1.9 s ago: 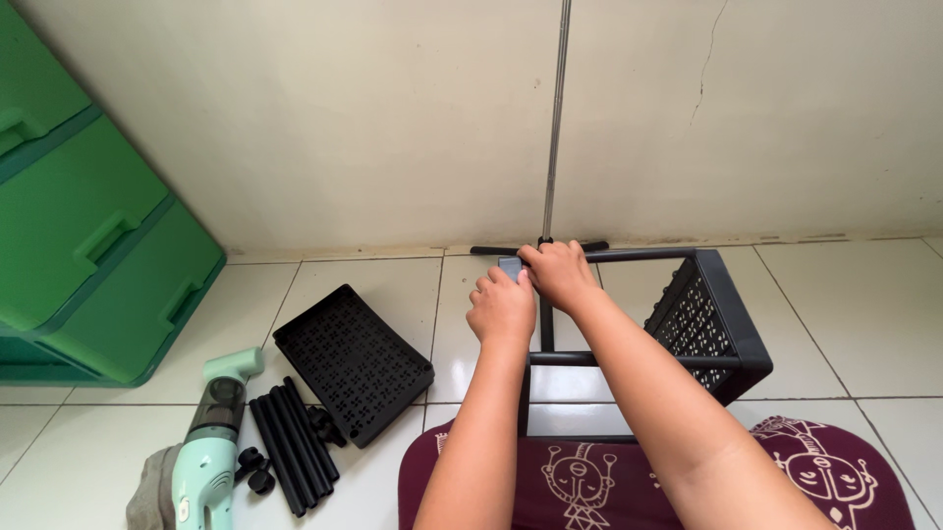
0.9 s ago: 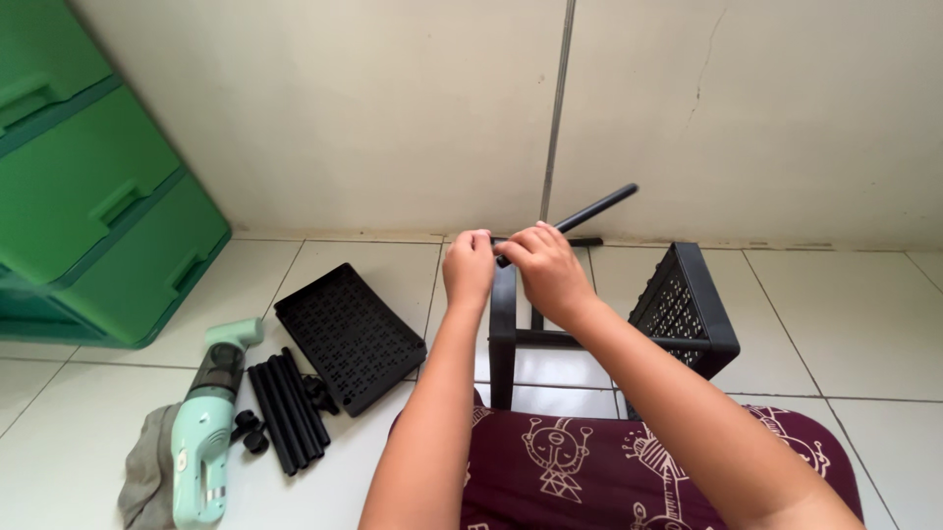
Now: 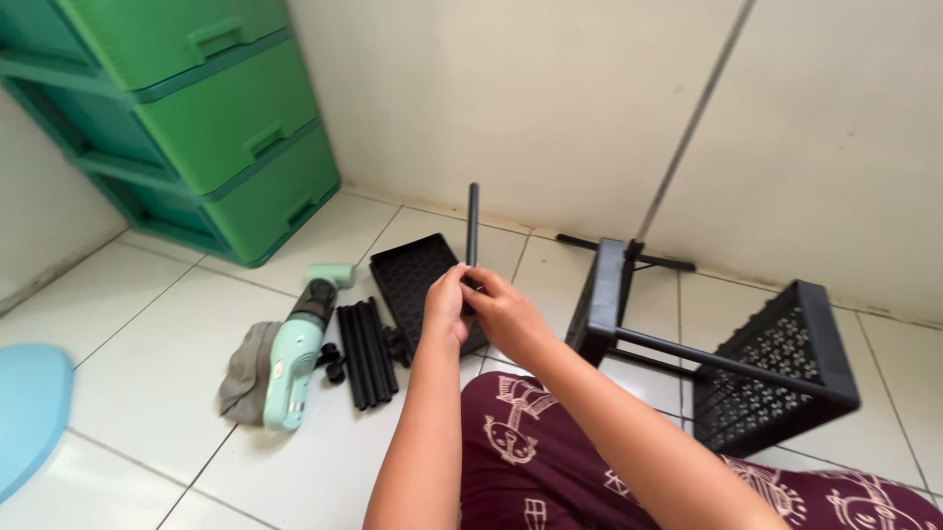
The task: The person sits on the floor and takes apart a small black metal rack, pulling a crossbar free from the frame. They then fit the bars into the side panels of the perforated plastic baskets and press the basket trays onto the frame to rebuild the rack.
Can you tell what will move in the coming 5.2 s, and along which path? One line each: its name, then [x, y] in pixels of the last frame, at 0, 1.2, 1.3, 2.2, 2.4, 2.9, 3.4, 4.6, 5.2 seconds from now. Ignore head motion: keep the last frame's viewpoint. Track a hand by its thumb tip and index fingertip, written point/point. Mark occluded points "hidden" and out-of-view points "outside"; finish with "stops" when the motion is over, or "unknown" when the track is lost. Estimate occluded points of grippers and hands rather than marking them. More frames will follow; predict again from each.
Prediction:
black rod: [473, 243] [366, 341] [366, 341] hidden hidden hidden hidden hidden hidden
black perforated tray with two rods: [597, 306] [597, 306] [597, 306] [597, 306] [597, 306] [591, 312] [586, 312] [595, 311] [625, 323]
left hand: [462, 258]/[475, 262] [377, 390]/[354, 360] [376, 384]/[355, 360] [492, 326]/[489, 314] [555, 315]/[550, 299] [621, 298]/[604, 267] [608, 297]/[597, 266] [609, 295]/[598, 265] [665, 324]/[650, 324]
right hand: [473, 309]/[454, 284] [438, 387]/[414, 354] [436, 387]/[413, 353] [502, 340]/[494, 295] [557, 327]/[561, 283] [614, 345]/[623, 338] [611, 346]/[624, 340] [610, 347]/[628, 341] [648, 337]/[675, 330]

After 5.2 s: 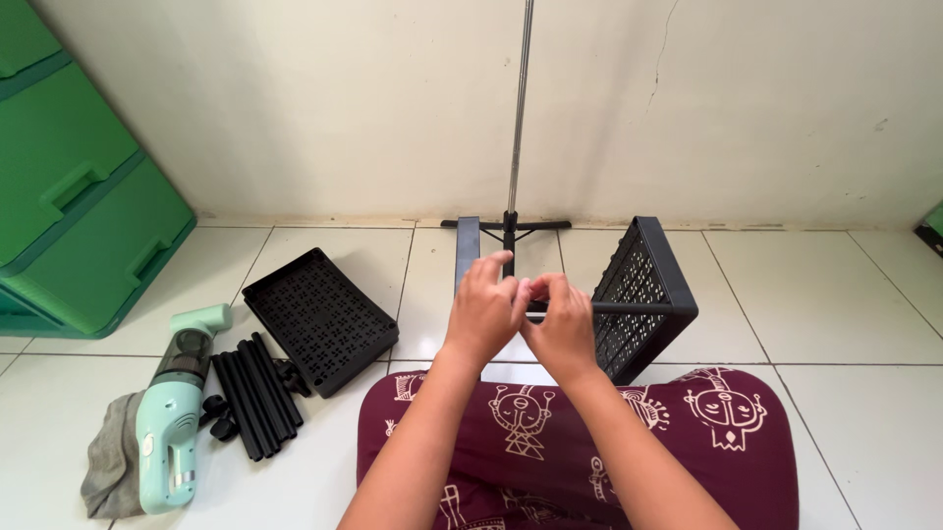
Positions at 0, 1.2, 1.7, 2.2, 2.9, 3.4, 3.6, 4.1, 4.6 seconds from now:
black rod: [595, 308] [561, 309] [562, 309] [560, 314] [574, 301] [601, 271] [585, 299] [534, 258] [424, 249]
black perforated tray: [642, 299] [639, 284] [640, 281] [647, 287] [631, 287] [624, 300] [622, 300] [622, 315] [622, 315]
left hand: [526, 286]/[515, 289] [649, 318]/[632, 308] [652, 314]/[650, 304] [669, 318]/[642, 309] [701, 281]/[666, 273] [640, 246]/[620, 238] [621, 242]/[603, 241] [505, 178]/[508, 204] [408, 268]/[424, 282]
right hand: [517, 301]/[537, 289] [654, 321]/[666, 280] [651, 314]/[666, 279] [668, 320]/[682, 281] [635, 320]/[656, 287] [632, 307]/[648, 278] [631, 305]/[648, 277] [551, 320]/[562, 291] [439, 321]/[447, 293]

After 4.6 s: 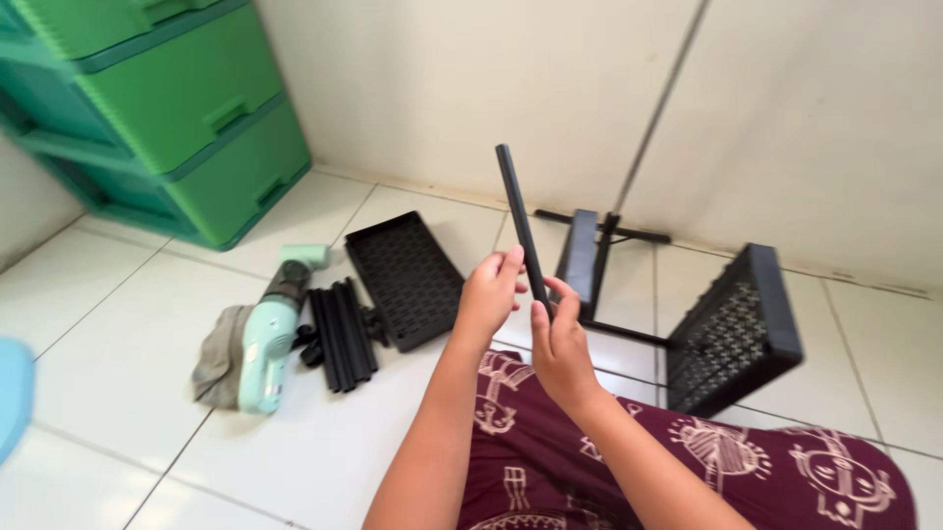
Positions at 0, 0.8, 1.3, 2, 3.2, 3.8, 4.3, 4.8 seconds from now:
black rod: [523, 233] [338, 295] [346, 324] [352, 314] hidden hidden hidden hidden
black perforated tray with two rods: [578, 269] [578, 269] [578, 269] [578, 269] [578, 269] [561, 279] [560, 280] [566, 286]
black perforated tray: [732, 333] [732, 333] [732, 333] [732, 333] [732, 333] [718, 344] [718, 345] [726, 357]
left hand: [516, 248]/[525, 265] [360, 326]/[366, 328] [354, 351]/[330, 343] [381, 337]/[367, 325] [596, 269]/[593, 244] [588, 234]/[581, 212] [592, 242]/[578, 211] [592, 232]/[583, 225]
right hand: [538, 307]/[549, 281] [378, 356]/[369, 331] [391, 368]/[387, 344] [404, 349]/[398, 332] [645, 290]/[647, 267] [733, 270]/[763, 238] [722, 291]/[759, 248] [756, 256]/[763, 270]

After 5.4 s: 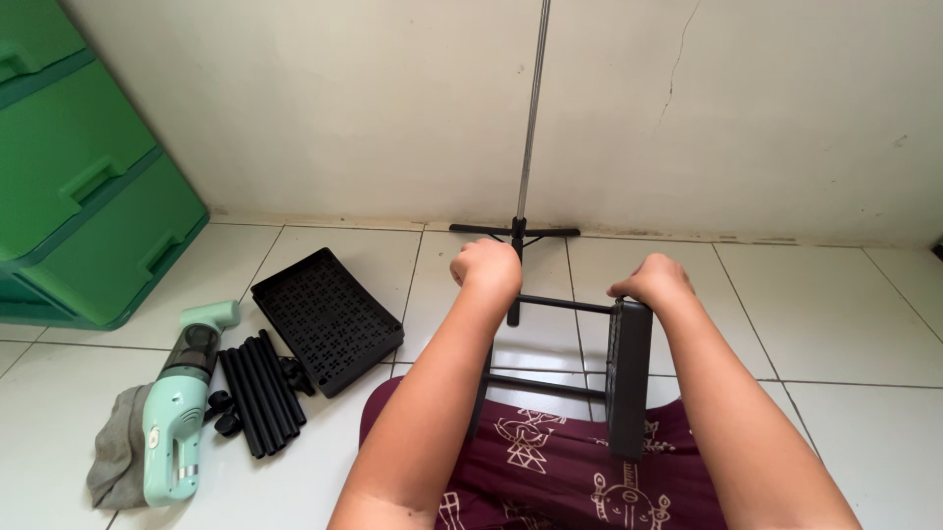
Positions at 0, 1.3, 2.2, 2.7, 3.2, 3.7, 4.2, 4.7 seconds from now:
black perforated tray with two rods: [483, 353] [472, 353] [468, 298] [457, 314] [468, 335] [468, 347] [471, 339] [477, 353]
black perforated tray: [629, 371] [590, 274] [603, 276] [593, 288] [592, 290] [579, 283] [518, 265] [517, 285]
left hand: [500, 288]/[495, 270] [442, 309]/[441, 307] [457, 298]/[420, 300] [445, 316]/[420, 322] [440, 326]/[419, 342] [434, 359]/[426, 355] [433, 359]/[432, 352] [418, 302]/[420, 308]
right hand: [608, 292]/[629, 288] [590, 290]/[578, 248] [599, 256]/[618, 261] [594, 268]/[610, 269] [592, 269]/[608, 270] [577, 268]/[594, 269] [531, 291]/[548, 280] [514, 313]/[530, 292]

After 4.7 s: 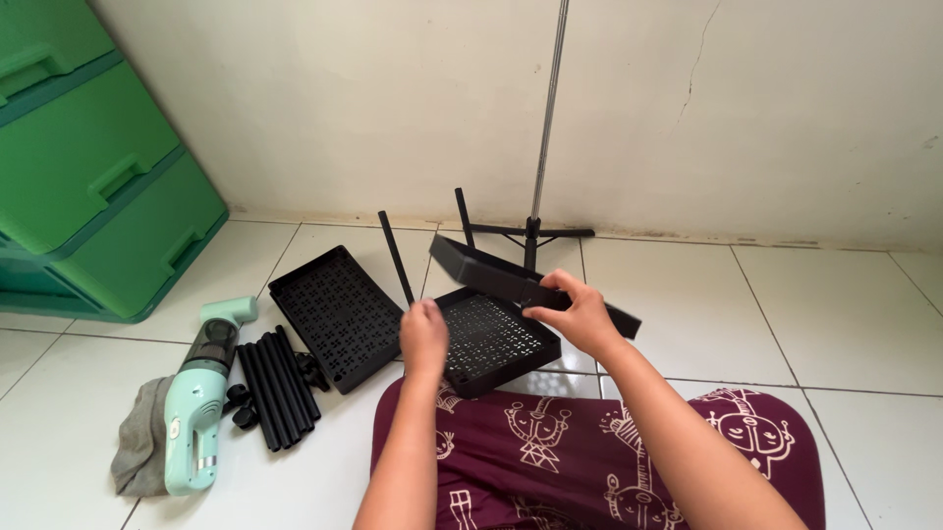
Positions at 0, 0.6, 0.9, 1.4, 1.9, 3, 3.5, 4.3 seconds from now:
black perforated tray: [530, 286] [516, 295] [521, 302] [540, 310] [536, 321] [450, 367] stops
left hand: [432, 301]/[434, 307] [428, 321]/[459, 311] [503, 334]/[497, 322] [510, 320]/[499, 312] [517, 332]/[499, 308] [413, 339]/[406, 332] [415, 332]/[410, 325] [411, 280]/[414, 299]
right hand: [528, 314]/[544, 293] [524, 338]/[529, 310] [518, 347]/[518, 319] [524, 339]/[526, 303] [522, 343]/[522, 303] [410, 368]/[425, 324] [413, 362]/[428, 322] [441, 359]/[436, 321]

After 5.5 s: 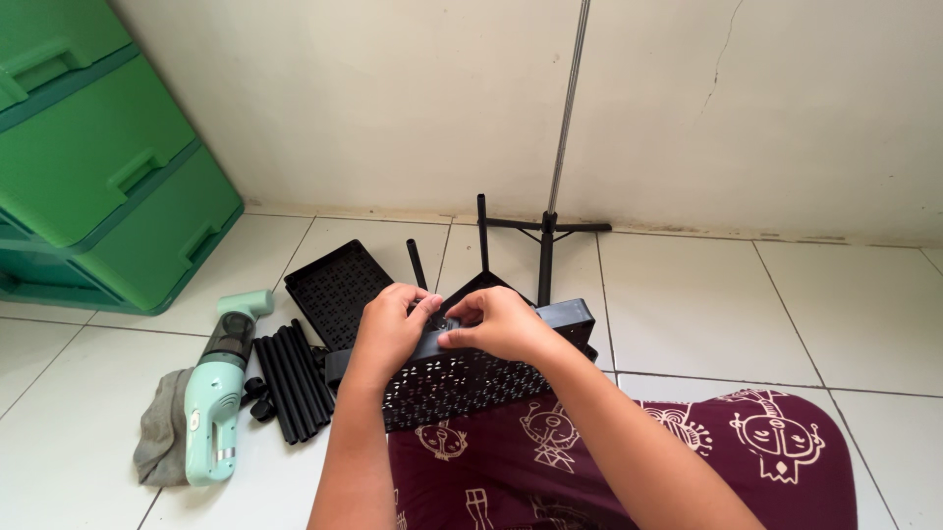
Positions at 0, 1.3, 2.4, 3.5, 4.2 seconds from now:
black perforated tray: [464, 368] [451, 365] [440, 374] stops
left hand: [437, 299]/[430, 300] [420, 301]/[412, 310] [441, 281]/[439, 289] [448, 286]/[455, 283] [462, 288]/[462, 286]
right hand: [444, 345]/[455, 319] [469, 343]/[462, 300] [460, 355]/[459, 320] [457, 324]/[459, 286] [447, 319]/[457, 287]

